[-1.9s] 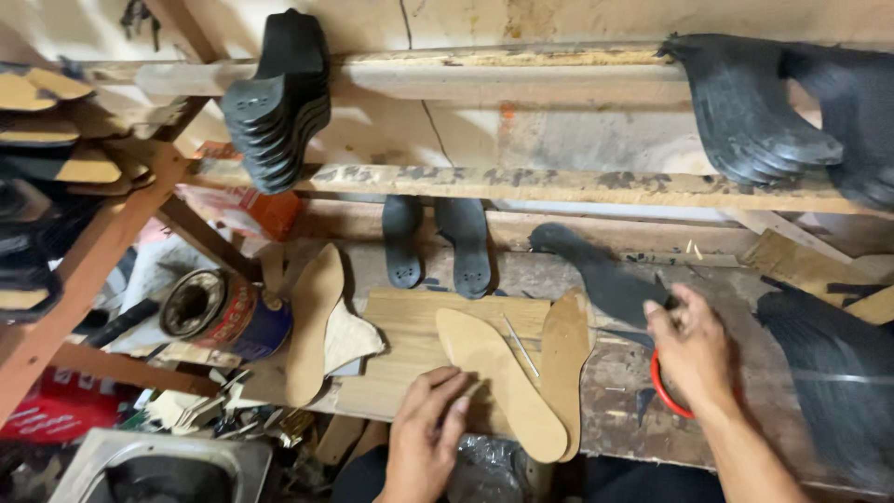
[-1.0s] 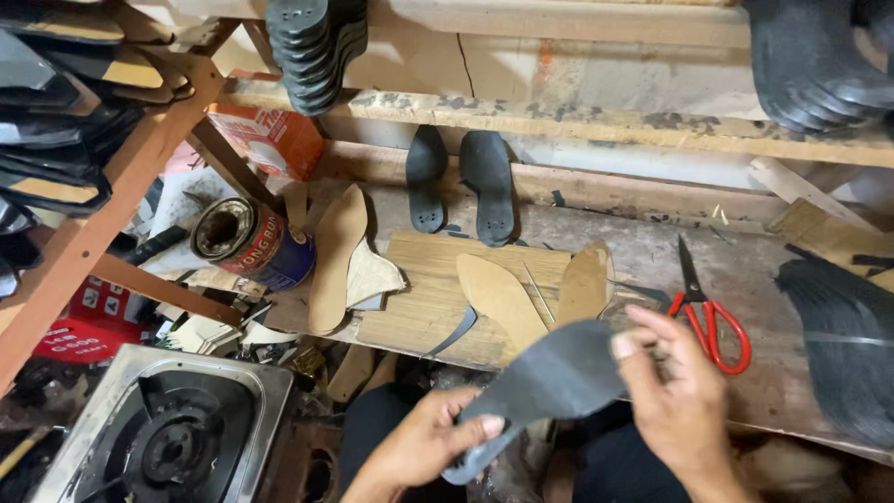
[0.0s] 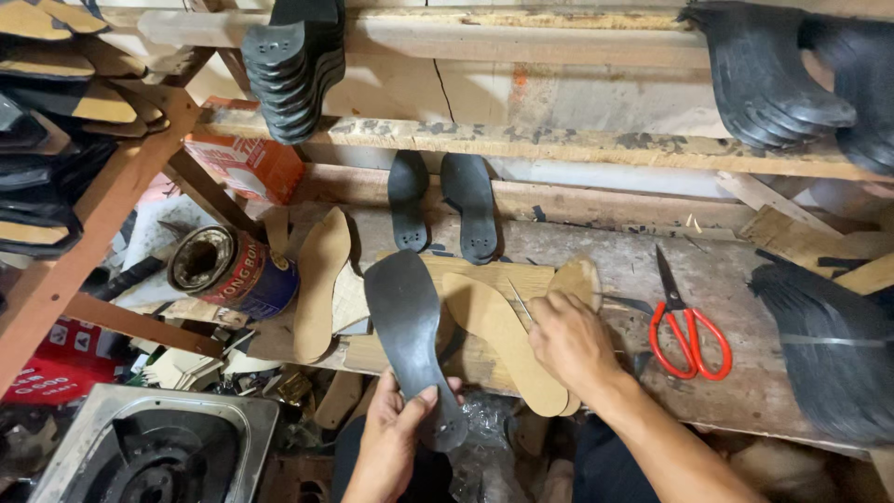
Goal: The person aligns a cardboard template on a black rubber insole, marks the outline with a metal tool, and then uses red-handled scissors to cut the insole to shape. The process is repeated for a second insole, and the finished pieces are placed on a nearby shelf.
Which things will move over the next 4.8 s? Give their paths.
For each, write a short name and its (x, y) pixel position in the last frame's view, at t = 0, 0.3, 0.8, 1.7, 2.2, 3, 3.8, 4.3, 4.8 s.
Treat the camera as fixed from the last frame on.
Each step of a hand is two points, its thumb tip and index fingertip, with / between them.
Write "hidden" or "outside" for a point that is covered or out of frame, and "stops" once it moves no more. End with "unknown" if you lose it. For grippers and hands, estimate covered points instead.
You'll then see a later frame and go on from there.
black rubber insole: (412, 342) (415, 353) (408, 364) (420, 363) (415, 366) (417, 365) (459, 345) (448, 400) (451, 397)
pointed cardboard template: (503, 338) (503, 338) (503, 338) (503, 338) (503, 338) (494, 319) (439, 380) (445, 396) (446, 397)
taped cardboard template: (577, 284) (577, 284) (577, 284) (568, 298) (576, 297) (722, 292) stops
thin metal marking tool: (521, 302) (517, 286) (598, 342) (636, 320) (641, 316) hidden hidden hidden (557, 448)
left hand: (430, 393)/(424, 359) (430, 396)/(426, 368) (425, 407)/(424, 385) (437, 410)/(435, 384) (433, 411)/(432, 386) (420, 393)/(428, 371) (455, 384)/(468, 367) (432, 372)/(426, 353) (429, 373)/(424, 349)
right hand: (537, 323)/(538, 309) (545, 312)/(538, 294) (586, 349)/(600, 334) (598, 341)/(599, 326) (610, 331)/(612, 318) (548, 387)/(544, 358) (505, 444)/(506, 404) (514, 460)/(509, 439) (513, 474)/(511, 434)

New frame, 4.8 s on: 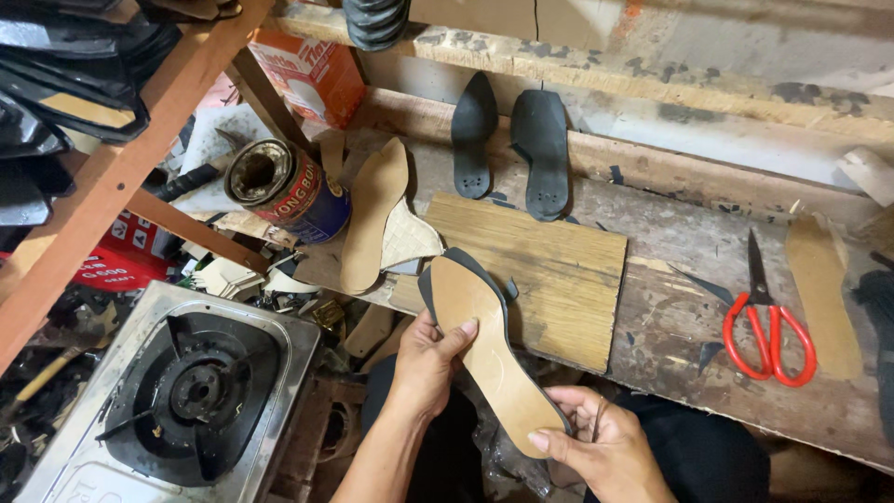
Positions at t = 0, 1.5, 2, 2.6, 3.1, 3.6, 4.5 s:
black rubber insole: (489, 352) (496, 342) (497, 345) (499, 353) (499, 357) (500, 363) (524, 414)
pointed cardboard template: (492, 354) (501, 352) (501, 355) (502, 363) (502, 367) (503, 373) (524, 422)
thin metal marking tool: (596, 423) (606, 420) (608, 425) (606, 431) (605, 437) (601, 445) (639, 421)
left hand: (472, 325)/(468, 300) (480, 316)/(480, 296) (483, 321)/(483, 299) (481, 327)/(483, 303) (483, 331)/(486, 313) (483, 337)/(486, 318) (517, 388)/(524, 368)
right hand: (540, 437)/(543, 398) (552, 435)/(546, 403) (552, 448)/(547, 406) (545, 458)/(540, 414) (545, 462)/(540, 418) (544, 472)/(536, 423) (634, 370)/(625, 332)

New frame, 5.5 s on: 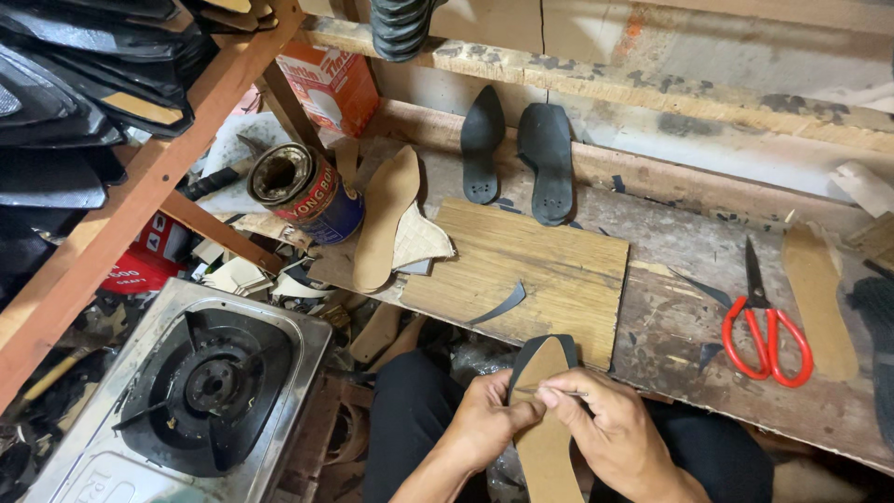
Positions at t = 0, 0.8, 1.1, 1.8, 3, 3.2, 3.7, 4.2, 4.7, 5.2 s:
black rubber insole: (545, 426) (544, 432) (545, 431) (541, 431) (539, 430) (539, 429) (540, 423) (537, 419) stops
pointed cardboard template: (545, 433) (545, 436) (545, 436) (541, 431) (538, 440) (540, 439) (538, 427) (535, 421) stops
thin metal marking tool: (538, 391) (539, 384) (542, 380) (574, 352) (523, 393) (536, 376) (551, 365) (569, 359) (567, 407) (566, 369)
left hand: (545, 404)/(553, 391) (547, 410)/(552, 397) (544, 410)/(552, 397) (540, 409)/(548, 396) (537, 406)/(545, 389) (539, 406)/(547, 391) (536, 409)/(546, 395) (530, 399)/(539, 383) (523, 387)/(532, 373) (524, 390)/(531, 374)
right hand: (549, 398)/(549, 387) (551, 398)/(551, 387) (557, 391)/(557, 383) (589, 359)/(590, 351) (538, 406)/(534, 392) (550, 390)/(546, 380) (566, 375)/(562, 363) (587, 373)/(585, 359) (574, 415)/(579, 399) (580, 399)/(583, 377)

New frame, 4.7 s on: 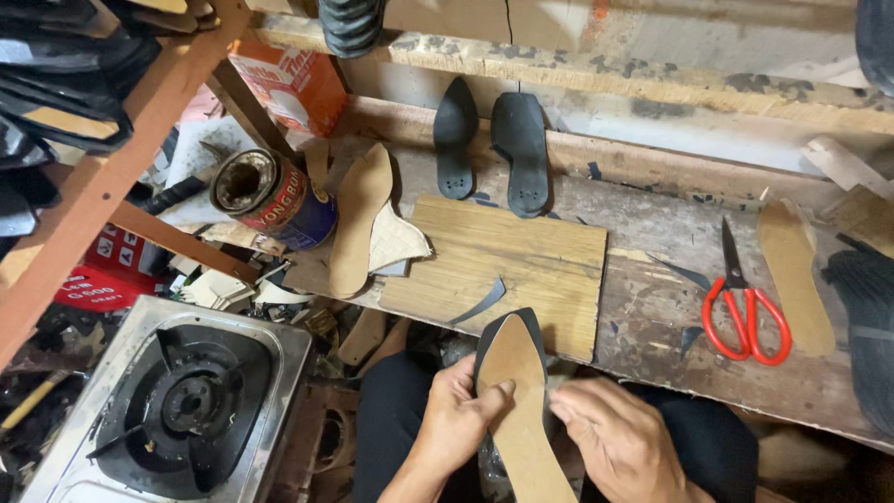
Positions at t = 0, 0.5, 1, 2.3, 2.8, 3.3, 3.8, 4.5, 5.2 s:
black rubber insole: (520, 408) (520, 410) (529, 420) (494, 388) (500, 405) (503, 405) (496, 419) (495, 381) (498, 347)
pointed cardboard template: (520, 412) (520, 414) (528, 421) (545, 372) (634, 309) (633, 304) (531, 385) (559, 345) (517, 312)
thin metal marking tool: (553, 401) (550, 363) (566, 357) (580, 364) (679, 316) (684, 318) (571, 393) (584, 365) (538, 364)
left hand: (509, 383)/(517, 368) (510, 386)/(517, 369) (524, 403)/(535, 391) (476, 354)/(492, 350) (485, 378)/(492, 358) (489, 381)/(497, 358) (491, 370)/(500, 354) (449, 347)/(502, 337) (475, 333)/(486, 313)
right hand: (561, 409)/(564, 393) (565, 392)/(567, 370) (573, 369)/(572, 351) (589, 415)/(579, 377) (655, 345)/(663, 308) (652, 339)/(666, 300) (557, 454)/(559, 386) (559, 420)/(569, 355) (559, 444)/(526, 386)

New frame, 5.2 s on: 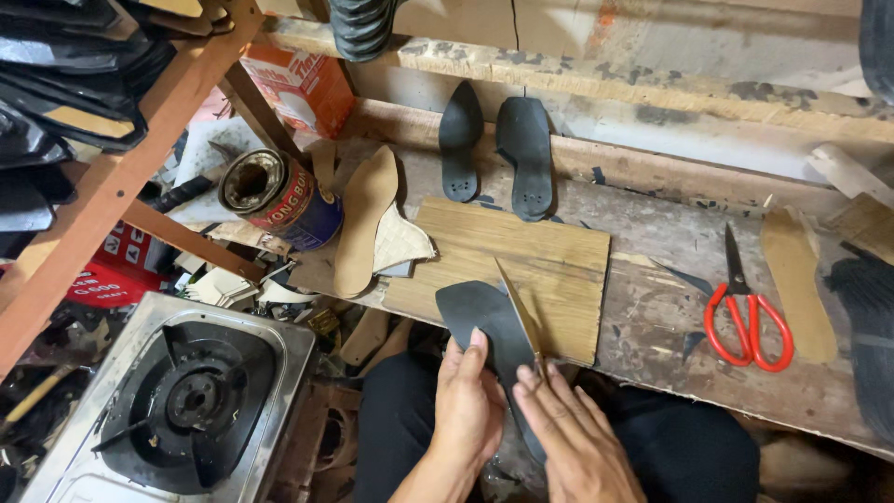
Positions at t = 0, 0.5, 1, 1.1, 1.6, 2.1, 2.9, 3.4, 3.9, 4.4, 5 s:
black rubber insole: (500, 349) (506, 319) (501, 329) (502, 331) (509, 336) (513, 343) (507, 341) (508, 343) (503, 348) (507, 344) (510, 346)
pointed cardboard template: (520, 314) (492, 352) (493, 367) (492, 367) (488, 362) (494, 365) stops
left hand: (478, 335)/(489, 315) (488, 349)/(488, 328) (463, 331)/(462, 304) (464, 332)/(463, 308) (490, 348)/(477, 325) (483, 352)/(477, 327) (473, 344)/(466, 320) (471, 341)/(463, 316) (474, 339)/(464, 314) (471, 345)/(461, 317) (478, 351)/(462, 319)
right hand: (560, 447)/(528, 388) (531, 463)/(515, 420) (549, 438)/(545, 413) (542, 443)/(542, 419) (545, 437)/(548, 418) (543, 447)/(551, 422) (544, 446)/(548, 425) (547, 446)/(550, 424) (550, 445)/(552, 426) (544, 455)/(550, 429) (548, 455)/(552, 427)

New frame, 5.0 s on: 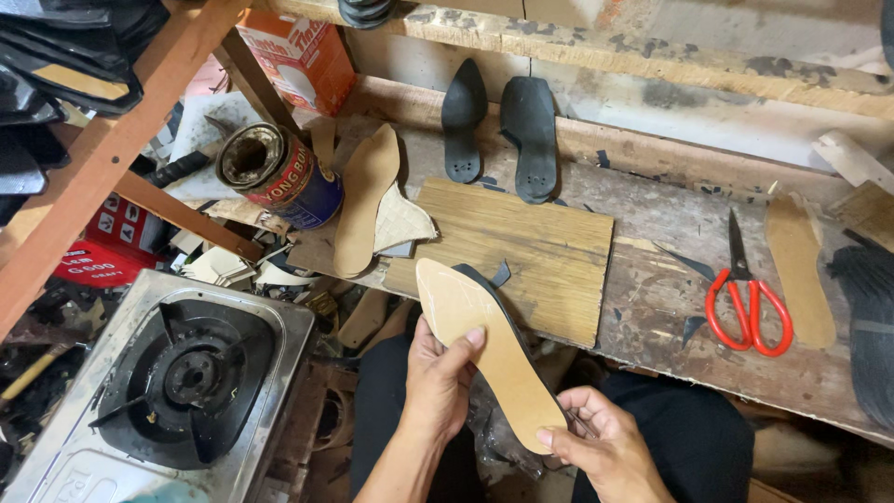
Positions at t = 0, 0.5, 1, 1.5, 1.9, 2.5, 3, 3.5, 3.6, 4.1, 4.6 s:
black rubber insole: (510, 328) (512, 320) (518, 318) (512, 331) (517, 342) (527, 342) (519, 339) (520, 340) (520, 340) (508, 348) (506, 347)
pointed cardboard template: (494, 352) (497, 350) (502, 350) (502, 364) (508, 370) (509, 370) (505, 370) (507, 375) (507, 374) (496, 376) (498, 370)
thin metal marking tool: hidden hidden hidden (580, 427) (580, 439) (571, 438) (567, 439) (565, 442) (565, 442) (554, 434) (559, 423)
left hand: (478, 332)/(462, 300) (506, 361)/(487, 319) (515, 364)/(496, 320) (471, 328)/(466, 303) (482, 334)/(474, 307) (496, 349)/(485, 314) (489, 333)/(442, 278) (492, 347)/(481, 306) (494, 348)/(485, 307) (475, 322)/(463, 286) (471, 313)/(459, 281)
right hand: (545, 436)/(549, 410) (546, 434)/(551, 409) (541, 413)/(537, 402) (544, 429)/(542, 418) (544, 440)/(542, 421) (537, 440)/(536, 419) (533, 440)/(532, 423) (531, 443)/(528, 423) (530, 444)/(527, 423) (524, 446)/(518, 422) (525, 432)/(517, 417)

